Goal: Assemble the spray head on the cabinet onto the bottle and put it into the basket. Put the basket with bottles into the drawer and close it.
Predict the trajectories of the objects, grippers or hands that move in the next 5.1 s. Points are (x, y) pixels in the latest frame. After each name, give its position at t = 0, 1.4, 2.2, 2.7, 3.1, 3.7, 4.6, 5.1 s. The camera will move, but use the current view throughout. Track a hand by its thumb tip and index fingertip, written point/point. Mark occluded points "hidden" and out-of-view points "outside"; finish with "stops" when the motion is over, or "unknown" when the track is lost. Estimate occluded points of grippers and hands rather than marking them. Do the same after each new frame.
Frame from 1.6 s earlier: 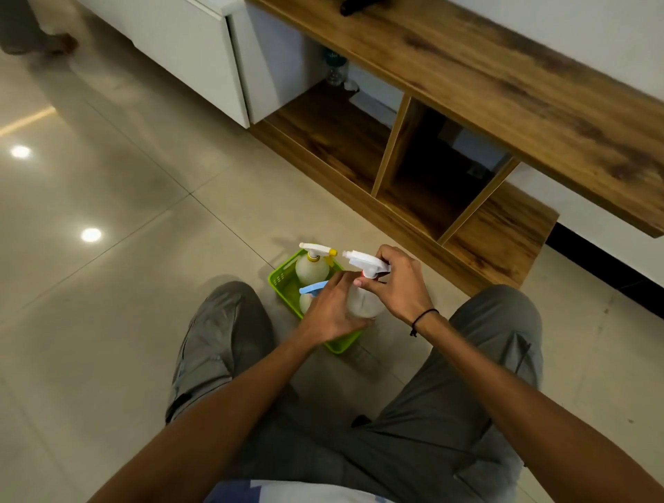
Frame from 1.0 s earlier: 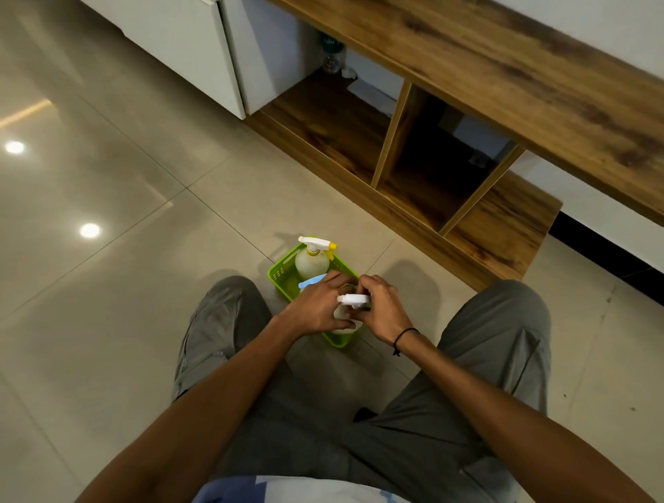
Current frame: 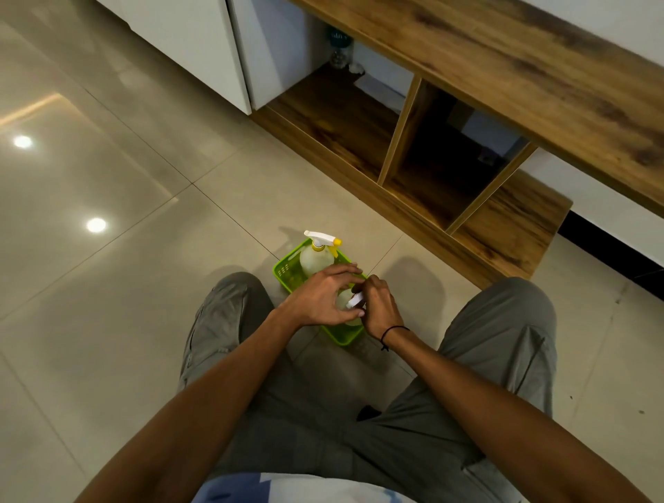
spray bottle with white trigger head: (351, 305) (354, 302) (354, 302) (339, 274) (308, 228) (278, 186) (281, 181) (281, 181)
green plastic basket: (319, 290) (319, 290) (332, 289) (317, 264) (286, 219) (259, 180) stops
white drawer: (191, 44) (191, 44) (191, 44) (191, 44) (191, 44) (191, 44) (191, 44) outside
left hand: (362, 312)/(361, 280) (358, 298)/(361, 278) (293, 254)/(282, 243) (281, 232)/(278, 228) (252, 193)/(248, 188) (225, 152)/(221, 148) (201, 55)/(204, 64) (193, 0)/(199, 26)
right hand: (362, 306)/(358, 294) (376, 306)/(366, 276) (371, 290)/(370, 288) (363, 263)/(356, 266) (326, 220)/(322, 224) (295, 176)/(293, 183) (253, 70)/(242, 67) (240, 54)/(231, 51)

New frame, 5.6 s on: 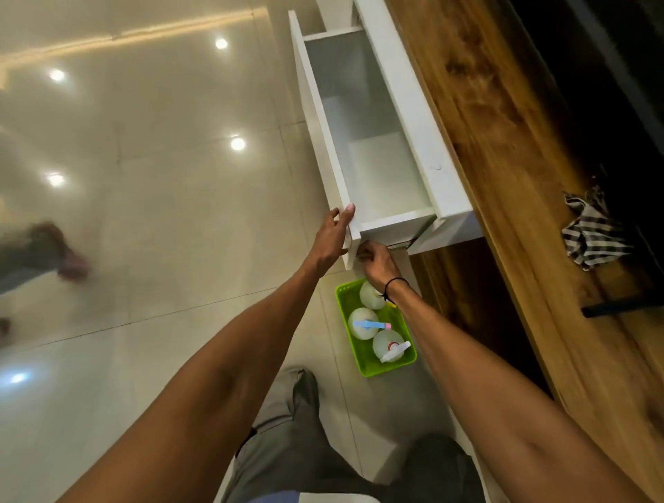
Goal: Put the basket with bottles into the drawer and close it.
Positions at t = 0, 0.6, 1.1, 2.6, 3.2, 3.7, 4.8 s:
spray bottle with white trigger head: (389, 346) (389, 346) (389, 346) (396, 358) (403, 335) (376, 237) (349, 191)
green plastic basket: (376, 327) (376, 327) (376, 327) (385, 327) (390, 298) (360, 197) (334, 164)
white drawer: (358, 140) (333, 152) (329, 156) stops
left hand: (351, 204)/(340, 210) (279, 224)/(293, 228) (335, 289)/(334, 298) (362, 285)/(349, 292) (359, 237)/(336, 250) (320, 123)/(309, 165) (294, 122)/(314, 154)
right hand: (373, 264)/(358, 258) (324, 270)/(310, 263) (374, 271)/(379, 268) (416, 296)/(409, 315) (443, 246)/(416, 263) (417, 133)/(387, 163) (366, 120)/(360, 158)

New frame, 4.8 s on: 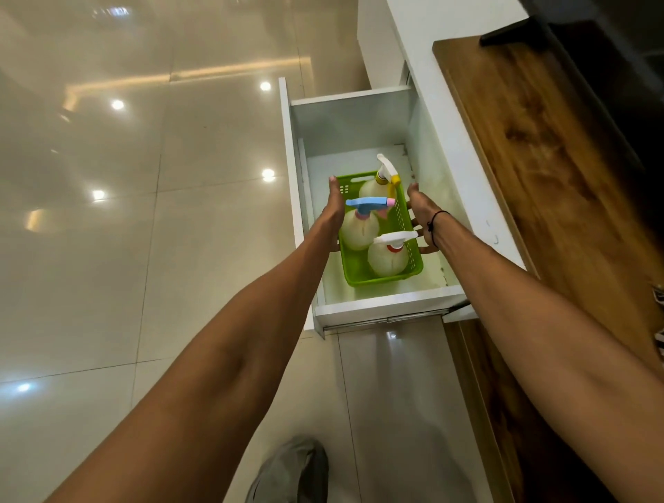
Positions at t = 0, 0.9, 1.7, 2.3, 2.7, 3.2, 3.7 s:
green plastic basket: (378, 230) (465, 240) (465, 240) (465, 240) (465, 240) (465, 240) hidden
white drawer: (358, 202) (358, 202) (368, 204) (438, 206) (459, 206) (488, 205) (507, 244)
left hand: (335, 178)/(351, 209) (346, 194)/(343, 208) (307, 217)/(303, 220) (380, 229)/(370, 226) (421, 254)/(409, 248) (451, 255)/(441, 247) (486, 279)/(473, 266)
right hand: (412, 181)/(400, 216) (406, 204)/(410, 213) (320, 322)/(320, 316) (396, 313)/(391, 308) (435, 316)/(430, 309) (463, 313)/(459, 306) (479, 319)/(473, 304)

